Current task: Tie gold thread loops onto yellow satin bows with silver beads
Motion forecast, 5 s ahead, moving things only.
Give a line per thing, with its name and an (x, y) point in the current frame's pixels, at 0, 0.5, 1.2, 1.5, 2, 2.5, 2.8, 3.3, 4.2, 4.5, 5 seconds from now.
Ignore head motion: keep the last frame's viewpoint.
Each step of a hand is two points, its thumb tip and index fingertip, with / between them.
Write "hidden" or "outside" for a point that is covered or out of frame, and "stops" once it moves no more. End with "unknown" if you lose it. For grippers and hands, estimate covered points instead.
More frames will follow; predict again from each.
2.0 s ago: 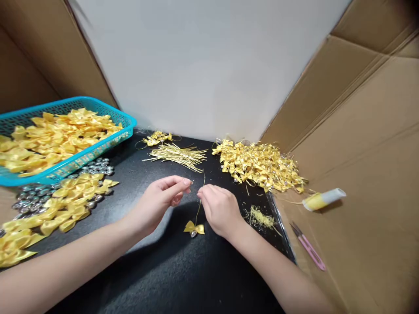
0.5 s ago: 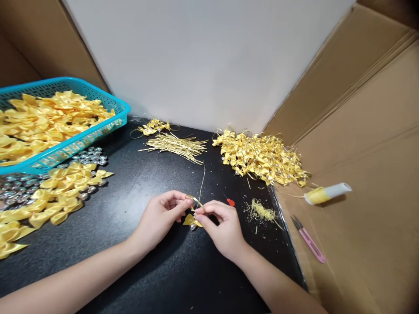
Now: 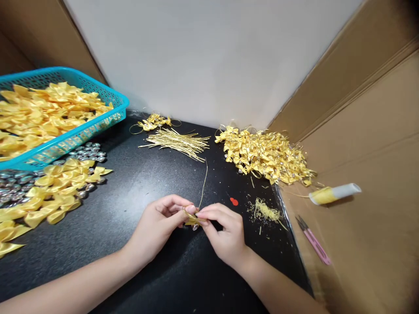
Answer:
yellow satin bow with silver bead: (192, 222) (192, 222) (192, 222) (192, 222) (192, 222) (197, 221) (196, 222) (200, 213) (202, 211) (202, 211) (199, 208)
gold thread loop: (191, 215) (193, 224) (196, 223) (199, 221) (199, 220) (203, 221) (202, 221) (200, 223) (198, 222) (199, 222) (197, 209)
left hand: (197, 210)/(193, 212) (197, 213)/(194, 208) (196, 215)/(196, 213) (196, 216)/(199, 214) (194, 214)/(198, 213) (191, 216)/(196, 201) (193, 220)/(191, 218) (194, 212)/(191, 217) (201, 216)/(200, 217) (202, 217)/(200, 220) (197, 212)/(195, 219)
right hand: (203, 218)/(194, 221) (197, 220)/(198, 214) (201, 219)/(197, 218) (206, 216)/(199, 224) (205, 214)/(196, 220) (207, 214)/(205, 227) (204, 216)/(207, 230) (206, 216)/(204, 226) (206, 212)/(202, 223) (205, 211)/(201, 222) (205, 213)/(203, 200)

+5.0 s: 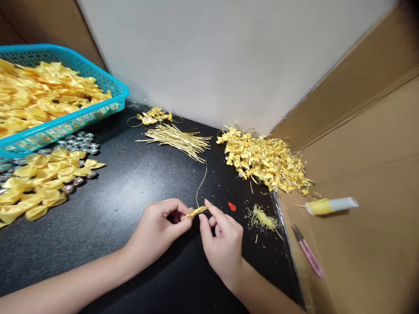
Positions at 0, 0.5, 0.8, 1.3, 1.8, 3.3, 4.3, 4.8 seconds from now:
yellow satin bow with silver bead: (196, 212) (192, 219) (187, 200) (184, 194) (189, 200) (197, 240) (189, 208) (190, 208)
gold thread loop: (194, 213) (192, 218) (183, 202) (179, 194) (182, 198) (185, 236) (178, 204) (178, 204)
left hand: (193, 217)/(191, 223) (193, 220)/(192, 227) (190, 201)/(184, 205) (186, 192)/(181, 197) (191, 200)/(186, 201) (198, 238)/(194, 241) (190, 210)/(182, 213) (191, 208)/(184, 213)
right hand: (202, 218)/(201, 204) (196, 215)/(192, 221) (204, 245)/(201, 249) (236, 246)/(233, 252) (245, 235)/(243, 239) (181, 177)/(183, 183) (200, 220)/(205, 235) (200, 219)/(205, 234)

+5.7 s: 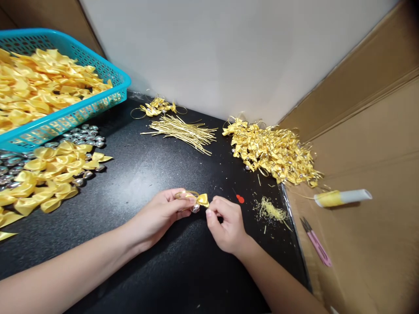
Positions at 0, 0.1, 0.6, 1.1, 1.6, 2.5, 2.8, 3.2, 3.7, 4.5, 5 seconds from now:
gold thread loop: (187, 195) (187, 195) (187, 195) (186, 196) (177, 205) (174, 201) (176, 207) (176, 210) (179, 209) (182, 208) (190, 202)
left hand: (201, 202)/(195, 204) (201, 201)/(195, 204) (201, 203)/(194, 208) (201, 201)/(199, 193) (202, 204)/(195, 209) (200, 200)/(188, 207) (199, 202)/(191, 212) (200, 204)/(192, 216) (202, 205)/(193, 202) (202, 205)/(188, 200) (196, 201)/(184, 201)
right hand: (209, 210)/(215, 225) (208, 212)/(215, 225) (208, 212)/(213, 225) (204, 209)/(206, 221) (204, 209)/(201, 219) (200, 207)/(197, 217) (206, 208)/(212, 221) (210, 210)/(217, 222) (209, 213)/(220, 225) (203, 205)/(200, 214) (198, 209)/(197, 197)

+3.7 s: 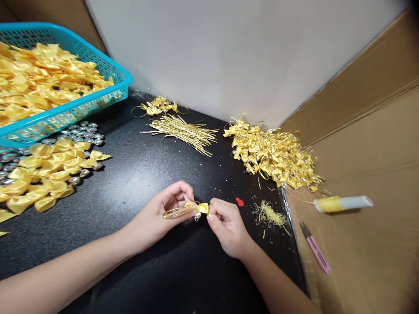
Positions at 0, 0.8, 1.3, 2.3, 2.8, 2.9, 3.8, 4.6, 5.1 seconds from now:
yellow satin bow with silver bead: (199, 209) (199, 206) (193, 205) (192, 207) (194, 197) (194, 197) (199, 193) (198, 198) (199, 201)
gold thread loop: (177, 212) (180, 210) (189, 204) (188, 206) (186, 195) (186, 195) (191, 187) (192, 189) (194, 190)
left hand: (201, 209)/(191, 204) (201, 208)/(187, 202) (195, 203)/(182, 203) (197, 206)/(183, 203) (199, 199)/(194, 192) (199, 199)/(195, 194) (199, 202)/(196, 194) (198, 205)/(195, 198) (199, 207)/(196, 199)
right hand: (208, 216)/(218, 228) (202, 207)/(199, 217) (197, 212)/(196, 199) (205, 209)/(197, 212) (276, 211)/(271, 217) (283, 206)/(280, 212) (226, 204)/(220, 208) (204, 210)/(199, 214) (203, 210)/(198, 212)

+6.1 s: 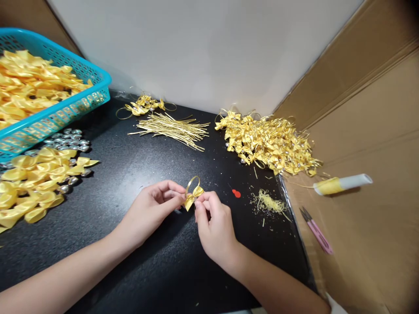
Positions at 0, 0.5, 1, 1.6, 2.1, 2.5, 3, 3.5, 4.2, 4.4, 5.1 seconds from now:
gold thread loop: (193, 186) (186, 197) (187, 182) (184, 185) (184, 187) (189, 187) (185, 185) (176, 194) (192, 200) (191, 197) (185, 193)
left hand: (189, 197)/(186, 197) (186, 205)/(193, 204) (191, 198)/(192, 200) (191, 199)/(190, 203) (188, 200)/(189, 205) (193, 202)/(194, 197) (194, 201)/(195, 202) (189, 198)/(188, 201) (187, 207)/(189, 201) (190, 203)/(188, 198) (195, 202)/(192, 207)
right hand: (200, 204)/(195, 208) (199, 205)/(194, 209) (200, 203)/(196, 209) (199, 202)/(197, 209) (197, 203)/(194, 213) (197, 202)/(195, 210) (197, 202)/(194, 208) (196, 203)/(191, 210) (194, 201)/(190, 204) (196, 200)/(191, 207) (199, 196)/(196, 199)

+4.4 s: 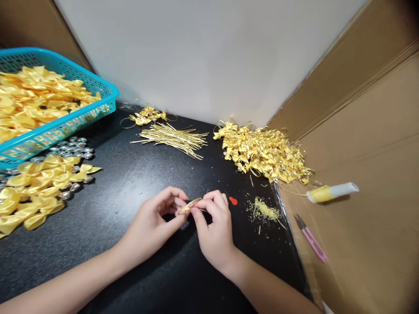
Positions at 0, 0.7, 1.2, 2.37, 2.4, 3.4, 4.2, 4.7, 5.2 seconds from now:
yellow satin bow with silver bead: (190, 207) (191, 208) (192, 209) (185, 200) (185, 200) (187, 221) stops
gold thread loop: (190, 204) (184, 199) (183, 207) (173, 201) (173, 201) (180, 240) (180, 234) (177, 235) (178, 237)
left hand: (189, 210)/(187, 204) (194, 208)/(191, 214) (194, 213)/(190, 214) (185, 201)/(191, 195) (184, 201)/(191, 194) (188, 221)/(194, 220) (190, 216)/(191, 227) (190, 211)/(189, 219) (191, 210)/(191, 219)
right hand: (195, 206)/(189, 214) (198, 203)/(194, 205) (212, 194)/(210, 199) (204, 204)/(202, 208) (205, 205)/(203, 209) (189, 224)/(190, 228) (186, 224)/(191, 229) (195, 216)/(195, 218) (191, 216)/(194, 222)

